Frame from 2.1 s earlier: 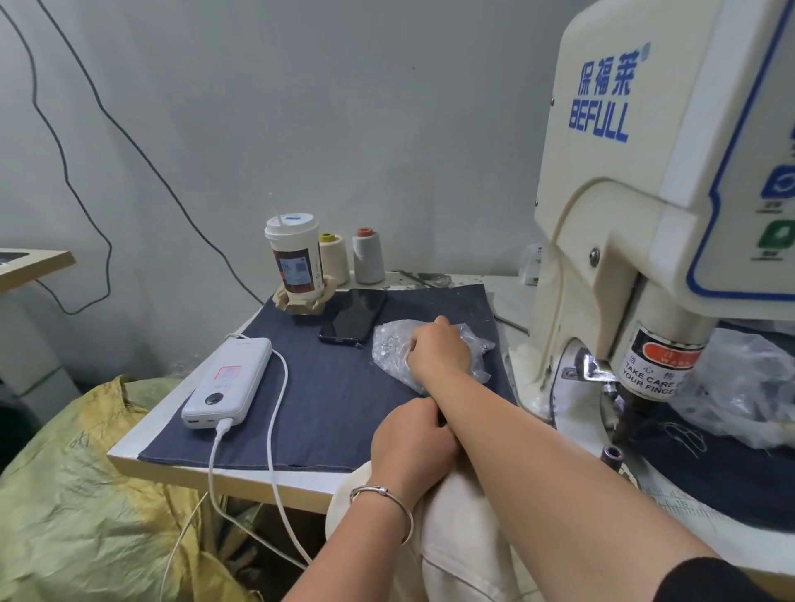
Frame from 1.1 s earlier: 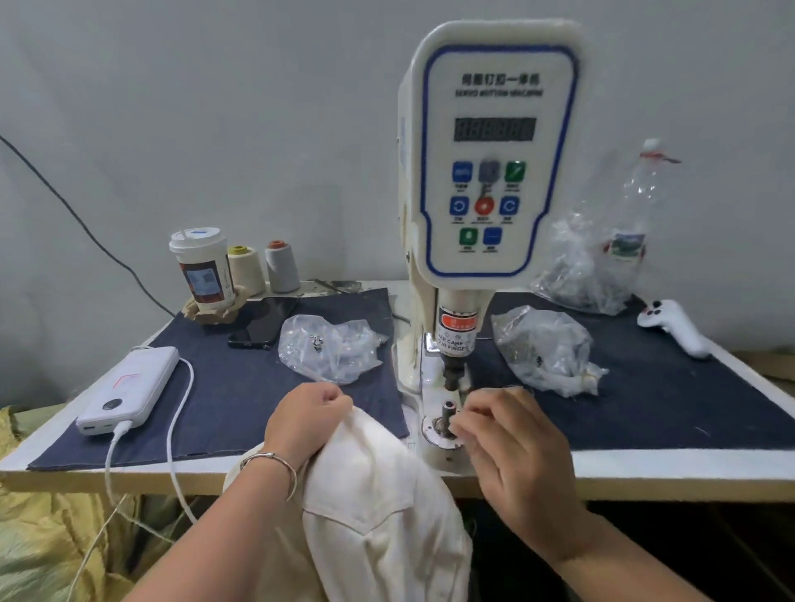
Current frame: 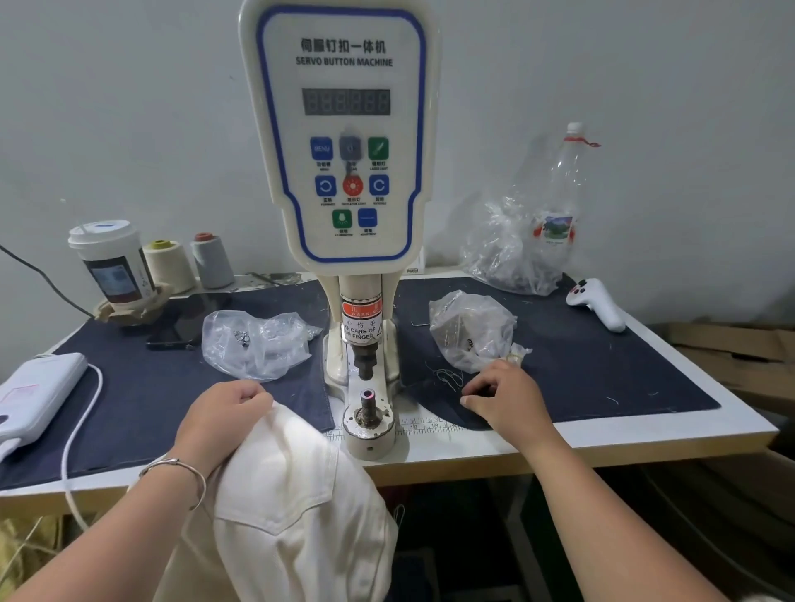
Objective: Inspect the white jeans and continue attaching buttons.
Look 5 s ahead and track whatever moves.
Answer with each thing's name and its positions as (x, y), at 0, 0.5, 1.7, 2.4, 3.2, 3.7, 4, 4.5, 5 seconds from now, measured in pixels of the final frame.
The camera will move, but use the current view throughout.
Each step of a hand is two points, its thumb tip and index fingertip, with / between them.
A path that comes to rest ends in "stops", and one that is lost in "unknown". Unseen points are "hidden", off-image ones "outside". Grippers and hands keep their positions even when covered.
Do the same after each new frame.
white jeans: (292, 515) (290, 514) (296, 497) (298, 557) (357, 549) (366, 509) stops
left hand: (259, 400)/(267, 414) (258, 399)/(266, 414) (258, 399)/(258, 416) (296, 420)/(323, 422) (326, 435)/(299, 453) (334, 402)/(327, 414) (341, 398)/(330, 411) (332, 407)/(327, 415) (329, 411)/(329, 416)
right hand: (459, 394)/(459, 394) (408, 383)/(407, 385) (366, 392)/(368, 387) (327, 466)/(312, 449) (425, 460)/(418, 448) (394, 393)/(397, 401) (395, 389)/(398, 398) (401, 393)/(404, 403) (415, 405)/(410, 405)

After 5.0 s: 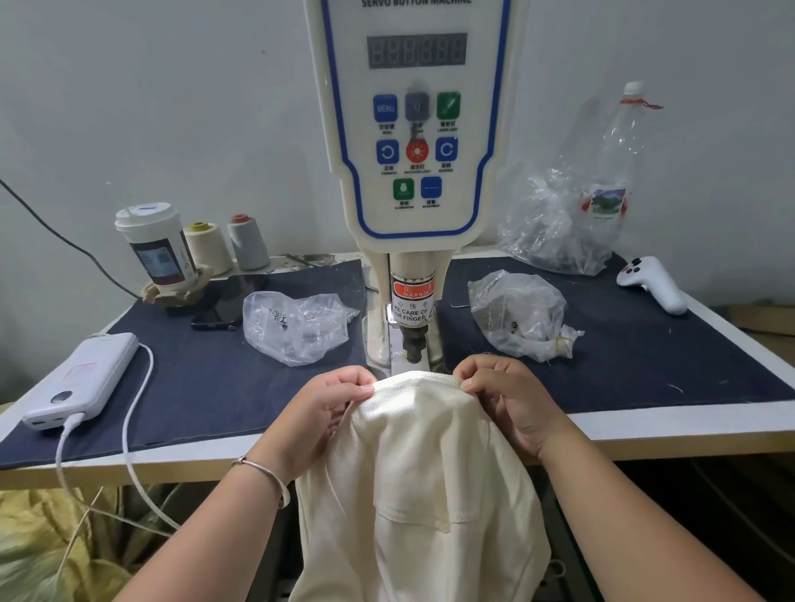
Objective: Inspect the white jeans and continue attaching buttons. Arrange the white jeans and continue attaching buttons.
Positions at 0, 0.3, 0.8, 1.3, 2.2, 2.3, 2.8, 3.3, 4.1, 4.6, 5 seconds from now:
white jeans: (417, 490) (419, 485) (418, 487) (420, 519) outside outside outside hidden hidden outside outside
left hand: (375, 394)/(375, 400) (375, 394)/(374, 400) (375, 396)/(374, 400) (365, 409)/(367, 408) outside/(452, 590) outside/(356, 592) outside outside unknown
right hand: (464, 390)/(458, 390) (463, 390)/(457, 390) (464, 392)/(458, 390) (479, 408)/(468, 402) (286, 447)/(258, 413) (272, 398)/(253, 349) outside outside unknown

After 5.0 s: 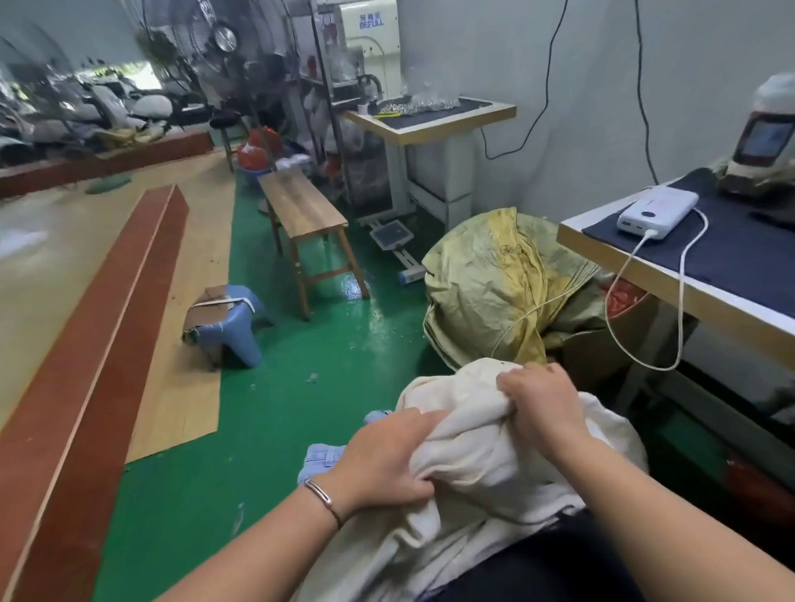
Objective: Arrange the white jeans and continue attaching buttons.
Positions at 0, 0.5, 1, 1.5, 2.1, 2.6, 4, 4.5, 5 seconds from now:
white jeans: (472, 465) (467, 483) stops
white jeans: hidden hidden hidden hidden hidden hidden outside (737, 115) outside
left hand: (436, 483)/(448, 412) (485, 417)/(482, 411) unknown

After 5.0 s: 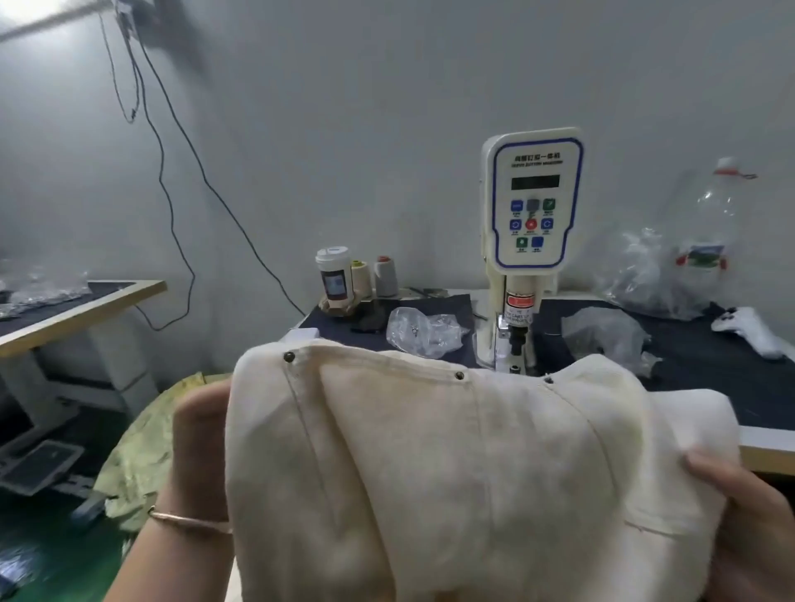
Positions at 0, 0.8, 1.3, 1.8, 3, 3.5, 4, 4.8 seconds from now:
white jeans: (460, 478) (408, 478) (444, 503) (486, 504) (409, 487) (209, 444) (96, 420) (277, 543)
left hand: (241, 404)/(274, 386) (384, 442)/(403, 404) (409, 448)/(400, 397) (468, 566)/(476, 545) (386, 422)/(416, 399) (290, 570)/(155, 491) outside (272, 484)/(244, 403)
right hand: (658, 435)/(586, 416) (437, 577)/(419, 422) (444, 430)/(440, 398) (466, 380)/(439, 364) (399, 470)/(423, 365) (259, 387)/(277, 380) (199, 331)/(219, 321) (310, 412)/(291, 404)

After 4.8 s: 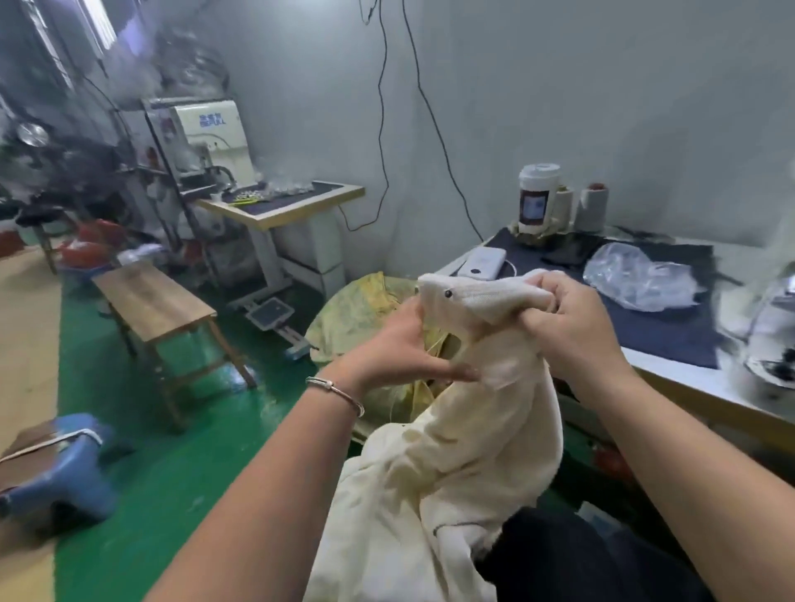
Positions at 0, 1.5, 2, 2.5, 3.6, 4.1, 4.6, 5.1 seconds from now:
white jeans: (478, 422) (639, 390) (595, 361) (600, 352) (606, 361) (600, 360) (603, 358) (606, 355)
left hand: (478, 372)/(455, 296) (652, 297)/(642, 317) (573, 284)/(580, 287) (577, 272)/(581, 273) (588, 279)/(594, 287) (581, 283)/(588, 292) (587, 281)/(594, 292) (590, 279)/(595, 293)
right hand: (524, 320)/(508, 306) outside outside outside outside outside outside outside

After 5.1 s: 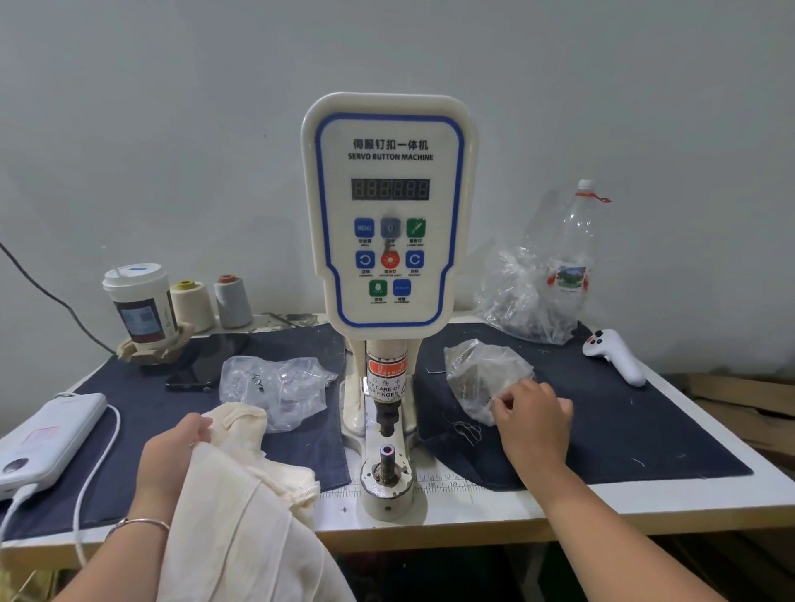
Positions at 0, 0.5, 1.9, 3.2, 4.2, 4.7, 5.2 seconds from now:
white jeans: (246, 515) (245, 520) (254, 542) (259, 553) (245, 530) stops
left hand: (205, 418)/(213, 436) (203, 419)/(215, 432) (206, 417)/(217, 429) (208, 419)/(216, 433) (189, 426)/(180, 457) (192, 424)/(187, 451) (195, 425)/(189, 455)
right hand: (504, 393)/(502, 408) (487, 423)/(486, 441) (459, 429)/(456, 438) (397, 446)/(389, 439) (276, 382)/(278, 374) (275, 374)/(280, 360) (278, 373)/(280, 365)

